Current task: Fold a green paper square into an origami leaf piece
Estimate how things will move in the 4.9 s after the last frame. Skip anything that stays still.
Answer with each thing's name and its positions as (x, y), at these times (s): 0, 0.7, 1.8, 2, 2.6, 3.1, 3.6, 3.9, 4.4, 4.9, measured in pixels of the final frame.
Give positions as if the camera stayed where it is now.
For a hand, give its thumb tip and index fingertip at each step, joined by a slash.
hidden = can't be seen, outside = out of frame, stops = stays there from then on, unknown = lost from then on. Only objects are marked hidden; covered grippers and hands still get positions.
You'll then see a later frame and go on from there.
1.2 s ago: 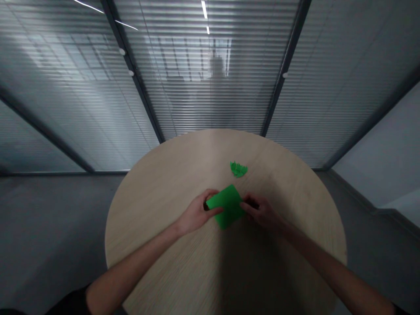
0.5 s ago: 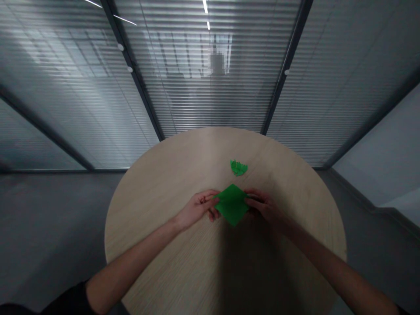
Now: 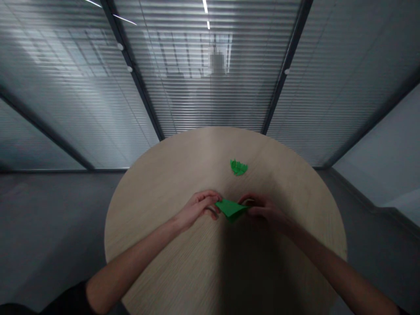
green paper sheet: (231, 208) (229, 216) (229, 196) (229, 196) (229, 192) (228, 193) (226, 196) (226, 199) (226, 205) (228, 206)
left hand: (221, 200)/(221, 201) (230, 206)/(227, 199) (229, 207)/(223, 204) (227, 202)/(222, 203) (223, 199)/(216, 201) (222, 199)/(214, 201) (224, 204)/(213, 205) (229, 206)/(216, 205) (228, 199)/(225, 203) (228, 199)/(227, 205)
right hand: (245, 210)/(240, 205) (227, 211)/(227, 209) (238, 197)/(244, 198) (236, 202)/(243, 199) (241, 199)/(243, 202) (240, 201)/(245, 204) (235, 209)/(240, 210) (236, 205)/(241, 204) (235, 206)/(241, 208) (235, 204)/(238, 202)

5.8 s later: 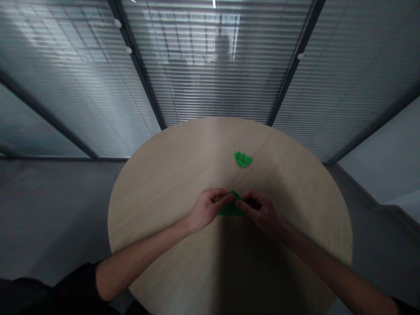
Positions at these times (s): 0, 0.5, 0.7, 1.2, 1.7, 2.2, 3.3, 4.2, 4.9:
green paper sheet: (232, 207) (232, 207) (232, 208) (233, 207) (231, 203) (231, 200) (229, 198) stops
left hand: (236, 197)/(232, 205) (236, 197)/(234, 204) (236, 196)/(232, 206) (235, 195)/(231, 206) (233, 192)/(230, 202) (232, 189)/(231, 198) (228, 188)/(227, 198) stops

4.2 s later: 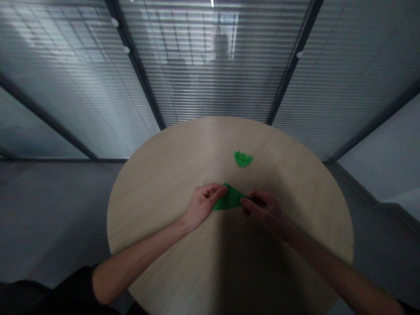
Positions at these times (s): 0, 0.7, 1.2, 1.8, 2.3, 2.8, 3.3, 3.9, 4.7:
green paper sheet: (229, 198) (229, 198) (229, 198) (229, 198) (229, 197) (229, 198) (229, 198) (228, 197) (234, 211)
left hand: (229, 187)/(227, 197) (230, 188)/(228, 197) (230, 188)/(228, 197) (229, 188)/(227, 198) (230, 187)/(227, 197) (229, 187)/(229, 194) (228, 186)/(226, 193) (228, 186)/(225, 195) (239, 200)/(233, 207)

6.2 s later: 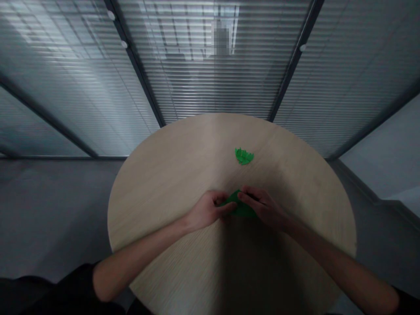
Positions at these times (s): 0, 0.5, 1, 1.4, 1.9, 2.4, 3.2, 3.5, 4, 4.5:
green paper sheet: (240, 204) (243, 199) (246, 196) (243, 200) (242, 197) (245, 196) (240, 203) stops
left hand: (239, 205)/(233, 211) (231, 203)/(223, 212) (225, 205)/(220, 212) (233, 199)/(228, 209) (235, 205)/(231, 202) (233, 199)/(227, 203) (236, 204)/(230, 213) (236, 203)/(226, 215) (238, 212)/(232, 213) (237, 210)/(231, 215)
right hand: (237, 195)/(244, 205) (245, 189)/(252, 198) (248, 186)/(255, 195) (244, 189)/(251, 199) (245, 186)/(252, 198) (249, 184)/(256, 196) (240, 192)/(247, 204) (241, 192)/(248, 203) (239, 193)/(246, 204) (239, 194)/(245, 205)

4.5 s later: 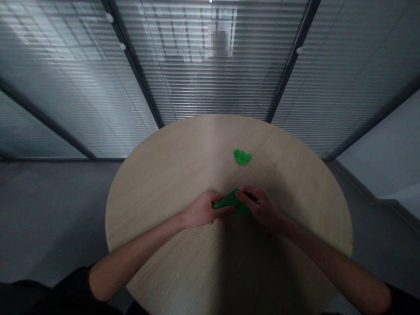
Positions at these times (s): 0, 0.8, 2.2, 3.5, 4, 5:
green paper sheet: (235, 201) (235, 201) (234, 206) (227, 198) stops
left hand: (235, 209)/(229, 214) (235, 210)/(228, 217) (235, 195)/(229, 206) (225, 189)/(221, 201) (222, 186)/(218, 198) (226, 189)/(220, 201)
right hand: (236, 194)/(243, 204) (237, 193)/(243, 203) (232, 195)/(236, 205) (233, 206)/(241, 215) (237, 208)/(244, 219) (235, 207)/(240, 211)

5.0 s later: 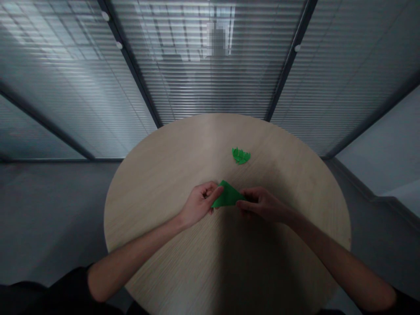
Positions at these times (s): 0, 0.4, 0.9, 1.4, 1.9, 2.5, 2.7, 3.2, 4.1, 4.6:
green paper sheet: (227, 195) (229, 197) (232, 198) (231, 195) (231, 195) (228, 196) (227, 195) (227, 195) (233, 194) (240, 190)
left hand: (225, 186)/(219, 199) (227, 188)/(220, 201) (228, 193)/(220, 204) (235, 206)/(229, 209) (232, 207)/(228, 212) (228, 206)/(221, 212) (227, 206)/(220, 212) (228, 206)/(220, 211) (231, 208)/(225, 211) (216, 205)/(212, 208)
right hand: (234, 205)/(240, 209) (231, 208)/(234, 209) (228, 211)/(232, 212) (230, 208)/(234, 212) (231, 208)/(233, 212) (239, 208)/(243, 211) (243, 207)/(248, 210) (240, 201)/(237, 198) (234, 208)/(236, 210) (241, 203)/(247, 205)

